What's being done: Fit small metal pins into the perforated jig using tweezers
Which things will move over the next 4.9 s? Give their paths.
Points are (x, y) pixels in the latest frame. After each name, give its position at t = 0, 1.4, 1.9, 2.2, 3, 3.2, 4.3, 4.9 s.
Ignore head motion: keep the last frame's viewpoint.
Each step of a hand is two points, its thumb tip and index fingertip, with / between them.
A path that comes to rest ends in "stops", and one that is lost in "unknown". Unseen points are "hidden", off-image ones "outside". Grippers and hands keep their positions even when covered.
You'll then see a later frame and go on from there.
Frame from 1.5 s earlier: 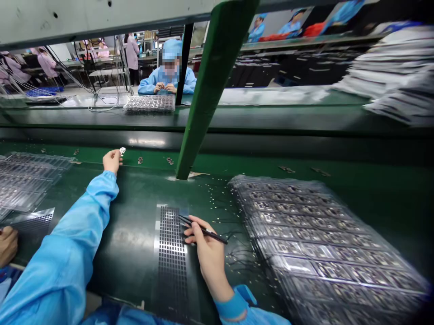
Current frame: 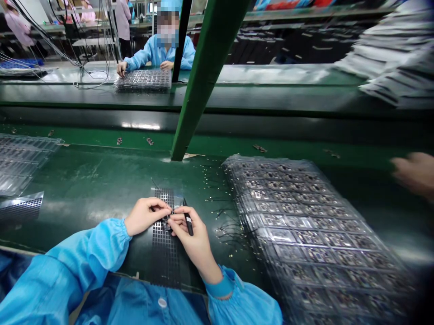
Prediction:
black tweezers: (188, 219) (191, 218) (210, 214) (204, 214) (200, 212) (200, 211) (202, 219) (202, 219)
left hand: (170, 211)/(170, 212) (169, 213)/(170, 214) (164, 203)/(163, 208) (172, 210)/(168, 215) (173, 209)/(169, 215) (173, 209)/(169, 215) (174, 213)/(171, 217) (174, 213)/(171, 218)
right hand: (169, 219)/(175, 213) (173, 217)/(179, 213) (207, 206)/(196, 198) (190, 207)/(187, 205) (185, 205)/(192, 212) (185, 204)/(192, 211) (189, 212)/(194, 217) (188, 212)/(194, 217)

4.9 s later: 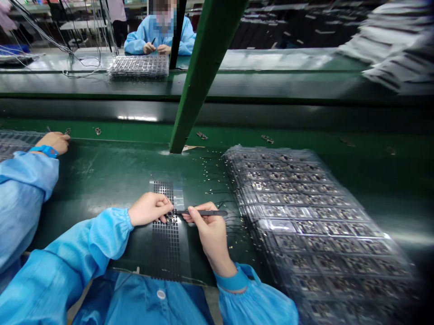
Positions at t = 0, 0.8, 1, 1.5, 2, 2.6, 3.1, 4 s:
left hand: (174, 207)/(171, 212) (174, 207)/(170, 212) (174, 207)/(171, 212) (174, 207)/(170, 212) (175, 210)/(171, 212) (175, 206)/(170, 210) (175, 215)/(178, 216) (176, 215)/(179, 211)
right hand: (188, 206)/(194, 210) (188, 206)/(194, 210) (188, 206)/(194, 210) (188, 206)/(193, 210) (187, 206)/(193, 210) (196, 203)/(188, 202) (180, 215)/(184, 210) (181, 215)/(182, 208)

